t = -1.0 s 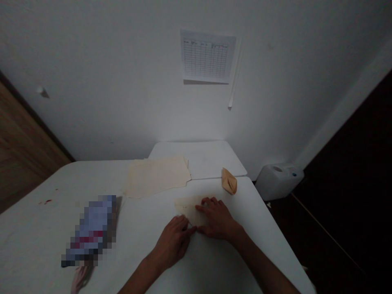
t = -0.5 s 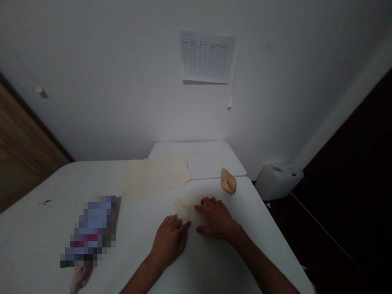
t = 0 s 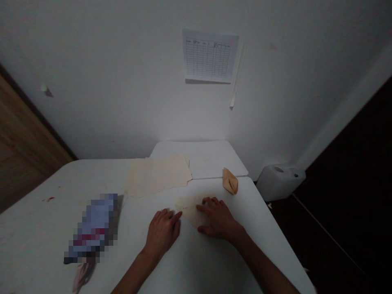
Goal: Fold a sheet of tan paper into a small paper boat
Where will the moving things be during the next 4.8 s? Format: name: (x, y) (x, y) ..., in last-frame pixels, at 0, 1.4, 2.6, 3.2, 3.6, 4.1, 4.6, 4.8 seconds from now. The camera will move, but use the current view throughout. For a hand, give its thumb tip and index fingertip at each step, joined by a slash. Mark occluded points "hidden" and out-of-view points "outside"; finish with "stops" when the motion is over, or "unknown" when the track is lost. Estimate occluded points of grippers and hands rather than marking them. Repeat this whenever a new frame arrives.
left hand: (177, 221)/(182, 214) (196, 224)/(199, 208) (184, 225)/(189, 211) (182, 220)/(188, 217) (172, 207)/(170, 206) (173, 209)/(175, 206) (183, 218)/(186, 216) (183, 219)/(186, 216)
right hand: (200, 232)/(196, 207) (205, 229)/(201, 211) (211, 229)/(204, 218) (192, 241)/(186, 236) (192, 243)/(187, 238) (192, 242)/(186, 238) (209, 206)/(206, 195) (205, 203)/(203, 191)

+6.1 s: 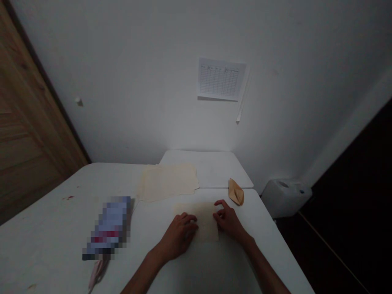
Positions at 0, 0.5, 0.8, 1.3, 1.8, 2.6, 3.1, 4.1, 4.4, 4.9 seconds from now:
small folded tan paper: (202, 221) (202, 221) (202, 222) (200, 220) (197, 219) (193, 218) (192, 219) (192, 218) stops
left hand: (193, 232)/(200, 231) (196, 241)/(201, 226) (197, 240)/(203, 222) (192, 235)/(198, 232) (196, 242)/(196, 236) (191, 240)/(195, 244) (190, 245)/(200, 245) (192, 247)/(198, 249) (195, 238)/(197, 240) (195, 239)/(200, 236)
right hand: (215, 215)/(214, 207) (221, 233)/(210, 233) (220, 232)/(212, 235) (207, 230)/(205, 228) (203, 225)/(203, 222) (200, 221)/(196, 213) (201, 222)/(197, 213) (199, 221)/(197, 210) stops

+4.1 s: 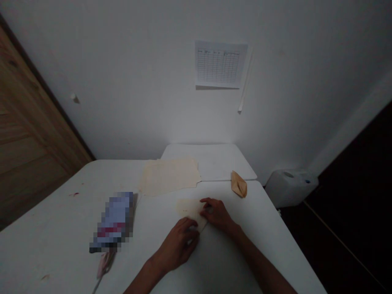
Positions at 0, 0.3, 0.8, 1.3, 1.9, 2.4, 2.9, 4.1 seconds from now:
left hand: (195, 239)/(201, 240) (199, 230)/(200, 231) (199, 230)/(203, 227) (199, 230)/(203, 230) (199, 230)/(203, 230) (199, 229)/(202, 228) (199, 231)/(201, 226) (198, 233)/(201, 225)
right hand: (202, 213)/(200, 203) (203, 213)/(200, 202) (203, 212)/(200, 201) (203, 212)/(200, 200) (203, 212)/(200, 200) (208, 209)/(205, 205) (211, 235)/(201, 232) (220, 217)/(215, 211)

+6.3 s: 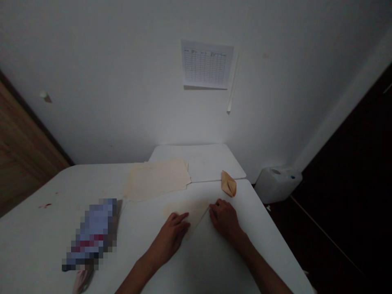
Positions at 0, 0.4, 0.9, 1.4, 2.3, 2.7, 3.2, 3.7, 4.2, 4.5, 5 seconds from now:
left hand: (186, 228)/(192, 229) (184, 222)/(191, 223) (183, 216)/(189, 205) (184, 216)/(186, 202) (184, 217)/(186, 211) (179, 215)/(182, 217) (172, 214)/(176, 216) (176, 222)/(181, 215) (184, 227)/(189, 218) stops
right hand: (212, 209)/(209, 208) (193, 216)/(191, 203) (193, 217)/(191, 201) (192, 217)/(191, 200) (193, 216)/(189, 210) (194, 216)/(192, 214) (197, 213)/(193, 213) (198, 213)/(193, 213) (198, 216)/(194, 216) (197, 224)/(192, 220) (197, 224)/(189, 213)

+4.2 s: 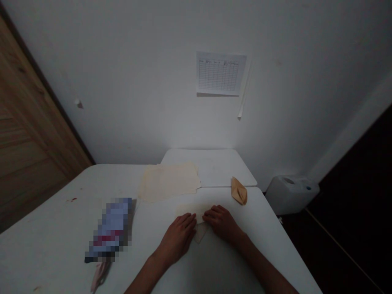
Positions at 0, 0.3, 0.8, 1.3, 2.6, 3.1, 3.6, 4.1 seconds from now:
left hand: (194, 231)/(199, 222) (194, 230)/(200, 223) (193, 231)/(201, 223) (193, 231)/(200, 223) (185, 236)/(186, 224) (183, 237)/(186, 223) (190, 241)/(190, 220) (185, 238)/(183, 221)
right hand: (208, 221)/(204, 221) (207, 229)/(202, 225) (207, 230)/(199, 217) (218, 226)/(216, 214) (205, 222)/(198, 217) (205, 223)/(197, 216) (209, 225)/(200, 215) (221, 221)/(219, 213)

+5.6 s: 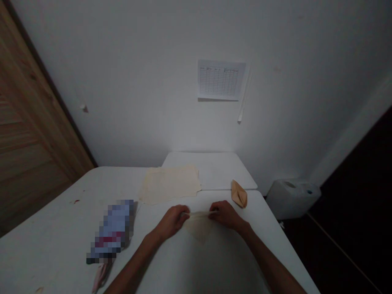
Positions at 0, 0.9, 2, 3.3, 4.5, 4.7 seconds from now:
left hand: (188, 215)/(190, 215) (187, 235)/(196, 233) (183, 237)/(188, 234) (191, 222)/(190, 226) (197, 235)/(203, 233) (196, 236)/(203, 233)
right hand: (211, 216)/(211, 215) (222, 232)/(216, 232) (227, 233)/(221, 229) (222, 225)/(216, 220) (211, 241)/(204, 232) (211, 241)/(204, 233)

